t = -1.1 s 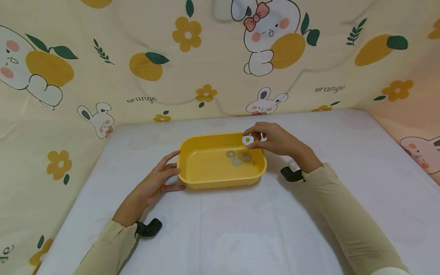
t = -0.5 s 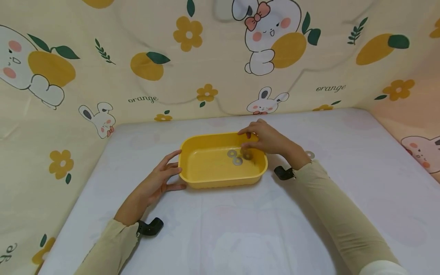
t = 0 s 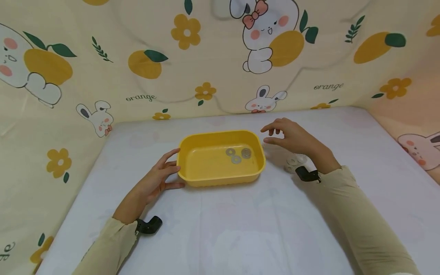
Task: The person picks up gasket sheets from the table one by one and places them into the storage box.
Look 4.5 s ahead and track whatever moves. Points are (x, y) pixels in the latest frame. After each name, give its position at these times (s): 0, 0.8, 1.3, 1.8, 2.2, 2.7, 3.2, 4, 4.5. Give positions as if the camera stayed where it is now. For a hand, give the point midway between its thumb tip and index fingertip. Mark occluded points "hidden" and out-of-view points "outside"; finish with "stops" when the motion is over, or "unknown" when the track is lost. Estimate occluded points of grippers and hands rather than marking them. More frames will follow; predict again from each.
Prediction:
silver metal washer: (307, 153) (307, 153) (309, 152) (307, 151) (306, 149) (304, 143) (299, 141) (283, 141) (277, 140)
right hand: (267, 137) (309, 150) (311, 153) (306, 152) (307, 151) (305, 145) (301, 143) (285, 144) (279, 144)

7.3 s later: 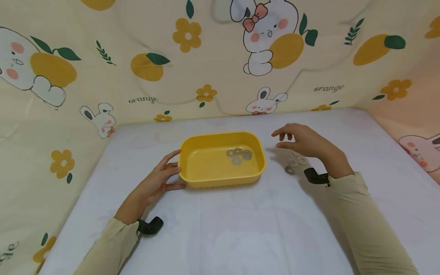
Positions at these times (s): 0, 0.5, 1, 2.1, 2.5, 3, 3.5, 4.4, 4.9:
silver metal washer: (296, 153) (296, 153) (297, 151) (294, 148) (293, 148) (291, 144) (288, 141) (281, 137) (278, 138)
right hand: (279, 142) (301, 147) (301, 151) (295, 149) (295, 150) (292, 147) (290, 144) (284, 141) (281, 140)

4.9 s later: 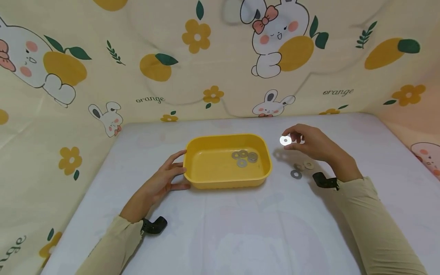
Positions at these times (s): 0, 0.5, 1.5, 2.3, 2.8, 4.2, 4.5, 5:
silver metal washer: (285, 141) (285, 139) (276, 141) (253, 141) (236, 149) (232, 164) stops
right hand: (288, 143) (288, 142) (279, 144) (256, 145) (239, 151) (266, 147) (281, 150) (298, 167)

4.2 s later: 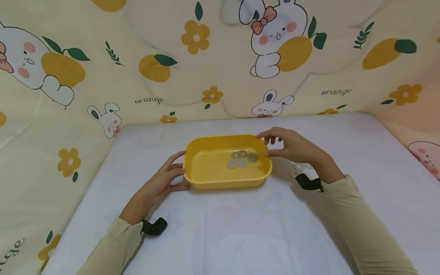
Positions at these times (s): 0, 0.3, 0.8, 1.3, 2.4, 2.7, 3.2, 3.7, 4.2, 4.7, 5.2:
silver metal washer: (294, 173) (294, 173) (294, 173) (289, 166) (283, 159) (283, 159) (282, 155) (281, 151) (281, 149) stops
right hand: (265, 147) (281, 150) (297, 167) (292, 168) (284, 162) (285, 162) (284, 159) (283, 154) (283, 152) stops

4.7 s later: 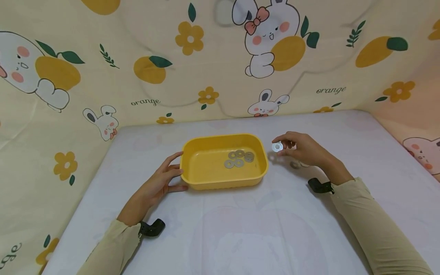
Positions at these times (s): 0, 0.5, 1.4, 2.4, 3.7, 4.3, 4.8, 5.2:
silver metal washer: (277, 147) (276, 146) (276, 146) (250, 142) (224, 148) (226, 154) (228, 159) (228, 159)
right hand: (279, 149) (279, 149) (278, 151) (253, 145) (226, 151) (225, 152) (247, 144) (268, 145)

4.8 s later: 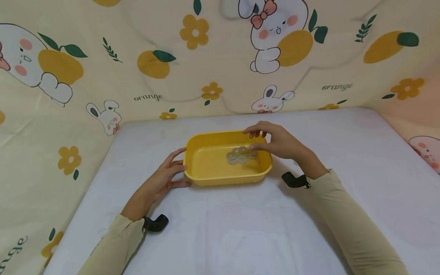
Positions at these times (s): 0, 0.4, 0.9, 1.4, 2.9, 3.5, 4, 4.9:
silver metal washer: (299, 162) (299, 162) (299, 162) (300, 161) (295, 160) (294, 157) (293, 155) (293, 152)
right hand: (251, 141) (272, 143) (294, 151) (302, 161) (295, 162) (295, 160) (295, 158) (295, 154)

